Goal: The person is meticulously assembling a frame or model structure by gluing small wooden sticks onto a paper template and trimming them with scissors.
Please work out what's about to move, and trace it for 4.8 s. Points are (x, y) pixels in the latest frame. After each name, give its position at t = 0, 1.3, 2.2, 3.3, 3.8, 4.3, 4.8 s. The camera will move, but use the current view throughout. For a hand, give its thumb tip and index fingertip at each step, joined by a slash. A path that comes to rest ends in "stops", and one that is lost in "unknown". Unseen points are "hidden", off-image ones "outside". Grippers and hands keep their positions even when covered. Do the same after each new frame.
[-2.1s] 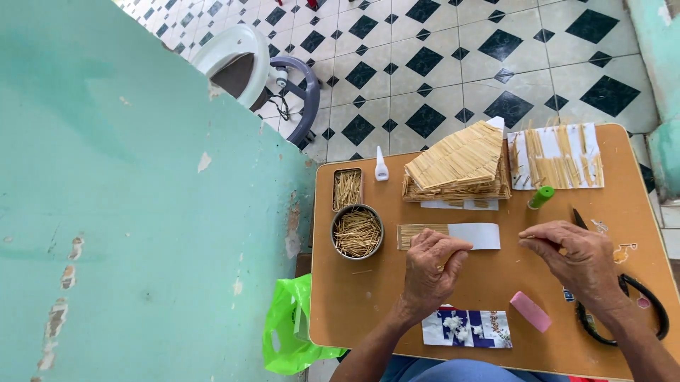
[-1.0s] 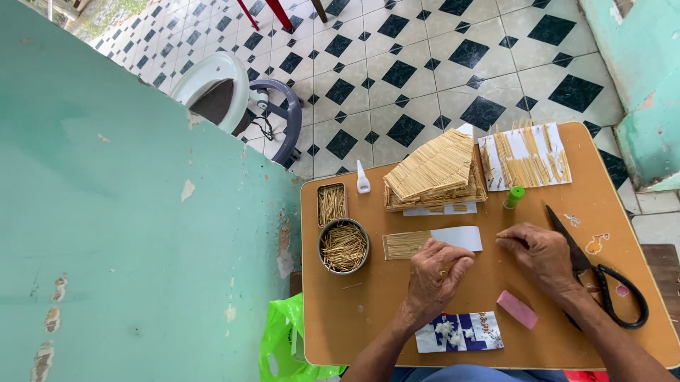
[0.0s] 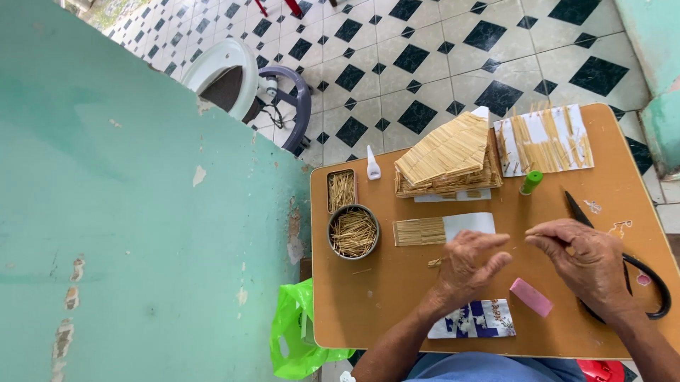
pink sanding block: (531, 297) (531, 297) hidden (521, 301) (652, 167) (645, 189) (628, 211)
small bundle of wooden sticks: hidden (470, 223) (432, 227) (536, 200) (597, 216) (593, 203) (611, 223)
left hand: (510, 255)/(507, 237) (477, 233)/(477, 225) (438, 237)/(437, 231) (528, 221)/(532, 206) (582, 230)/(587, 213) (585, 221)/(587, 211) (590, 240)/(602, 224)
right hand: (530, 240)/(531, 234) (474, 227)/(473, 221) (453, 252)/(446, 243) (514, 314)/(524, 294) (613, 186)/(611, 177) (583, 214)/(588, 196) (630, 214)/(630, 185)

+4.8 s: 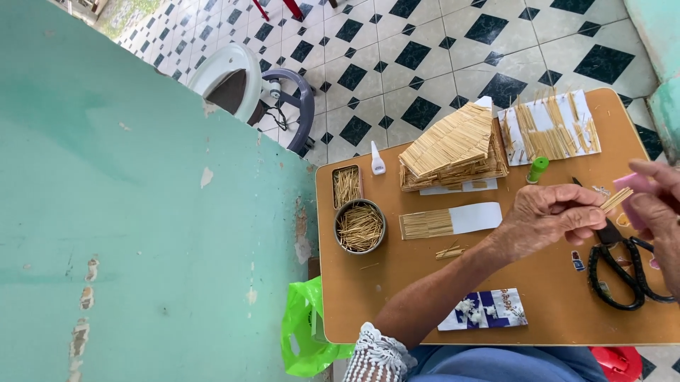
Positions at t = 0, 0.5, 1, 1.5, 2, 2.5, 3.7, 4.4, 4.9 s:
pink sanding block: (634, 191) (650, 246) (663, 247) (642, 214) (611, 212) hidden hidden (598, 204) (596, 219)
small bundle of wooden sticks: (615, 201) (615, 255) (619, 240) (595, 215) (596, 218) (596, 221) hidden hidden (609, 231)
left hand: (595, 219)/(606, 202) (587, 263)/(606, 267) (588, 255)/(611, 244) (583, 228)/(595, 224) (587, 234)/(597, 231) (583, 236)/(594, 232) (571, 219)/(572, 221) (584, 216)/(588, 219) (588, 240)/(597, 247)
right hand: (637, 194)/(636, 164) (624, 261)/(593, 237) (625, 245)/(609, 239) (631, 219)/(632, 201) (603, 200)/(598, 208) unknown

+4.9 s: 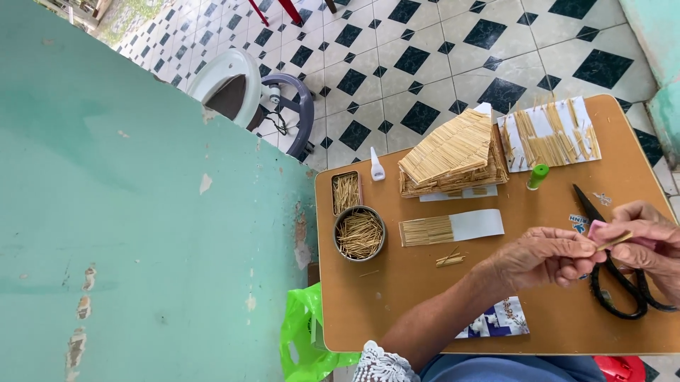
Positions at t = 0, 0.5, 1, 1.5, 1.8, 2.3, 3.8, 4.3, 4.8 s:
pink sanding block: (599, 229) (624, 224) (632, 219) (531, 293) (542, 298) stops
black scissors: (613, 255) (613, 255) (613, 255) (613, 255) (613, 255) (613, 255) hidden hidden (660, 278)
small bundle of wooden sticks: (613, 242) (601, 226) (587, 224) (544, 214) (554, 225) hidden (517, 218) (513, 221) (511, 223)
left hand: (591, 251)/(601, 257) (591, 241)/(593, 239) (583, 243)/(588, 245) (536, 231)/(546, 230) (545, 241)/(552, 237) (526, 230)/(532, 223) (510, 227)/(510, 225) (508, 230)/(507, 229) (506, 236)/(505, 231)
right hand: (615, 250)/(601, 232) (622, 221)/(615, 219) (631, 208)/(627, 223) (535, 299)/(534, 284) (572, 242)/(572, 221) (555, 237)/(554, 231) unknown

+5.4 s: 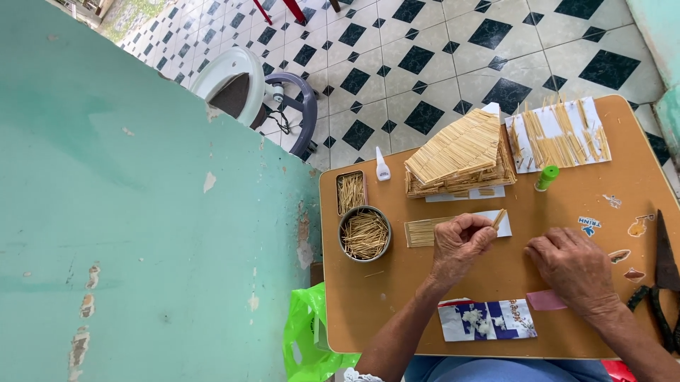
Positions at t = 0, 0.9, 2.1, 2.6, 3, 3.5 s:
small bundle of wooden sticks: (498, 220) (555, 228) (542, 226) (549, 228) (560, 207) (579, 186)
left hand: (495, 230)/(495, 227) (543, 236)/(547, 228) (550, 242)/(548, 230) (549, 234)/(552, 230) (560, 216)/(559, 202) (579, 204)/(577, 187)
right hand: (528, 249)/(536, 246) (559, 229)/(564, 224) (546, 232)/(545, 224) (628, 305)/(647, 298) (676, 301)/(674, 292) (658, 277)/(673, 289)

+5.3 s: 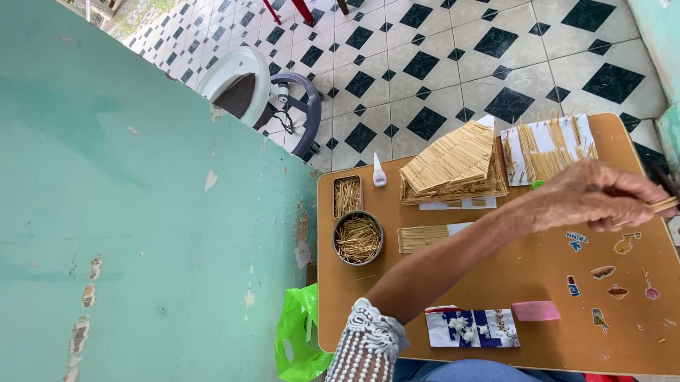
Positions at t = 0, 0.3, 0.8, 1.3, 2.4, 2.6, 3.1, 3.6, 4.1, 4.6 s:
black scissors: hidden hidden (629, 266) (594, 270) (581, 266) stops
small bundle of wooden sticks: (661, 205) (653, 203) (583, 175) (480, 196) (445, 214) (455, 218) (487, 227) (542, 252) (551, 259) (535, 243)
left hand: (641, 214)/(659, 206) (661, 208)/(674, 209) (581, 190)/(586, 181) (482, 206)/(484, 197) (450, 221)/(451, 213) (461, 226)/(460, 216) (493, 239)/(490, 228) (542, 254)/(542, 251) (545, 259)/(549, 257) (537, 246)/(538, 239)

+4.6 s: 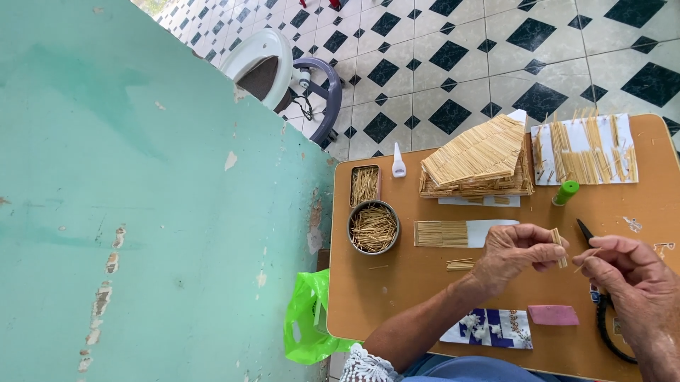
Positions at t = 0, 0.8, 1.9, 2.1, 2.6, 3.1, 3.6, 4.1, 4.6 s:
small bundle of wooden sticks: (559, 247) (565, 260) (579, 259) (578, 260) (574, 260) (580, 259) (572, 259) (571, 253) (580, 248)
left hand: (562, 251)/(563, 244) (561, 260)/(564, 258) (567, 262)/(574, 256) (566, 263)/(574, 258) (565, 263)/(572, 259) (576, 267)/(578, 263) (575, 276)/(573, 270) (573, 269)/(575, 263) (590, 264)/(595, 257)
right hand: (587, 258)/(592, 243) (584, 267)/(580, 261) (579, 265)/(591, 247) (580, 268)/(592, 249) (580, 265)/(579, 258) (583, 265)/(585, 258) (580, 261)/(582, 254) (595, 267)/(589, 251) (608, 263)/(608, 261)

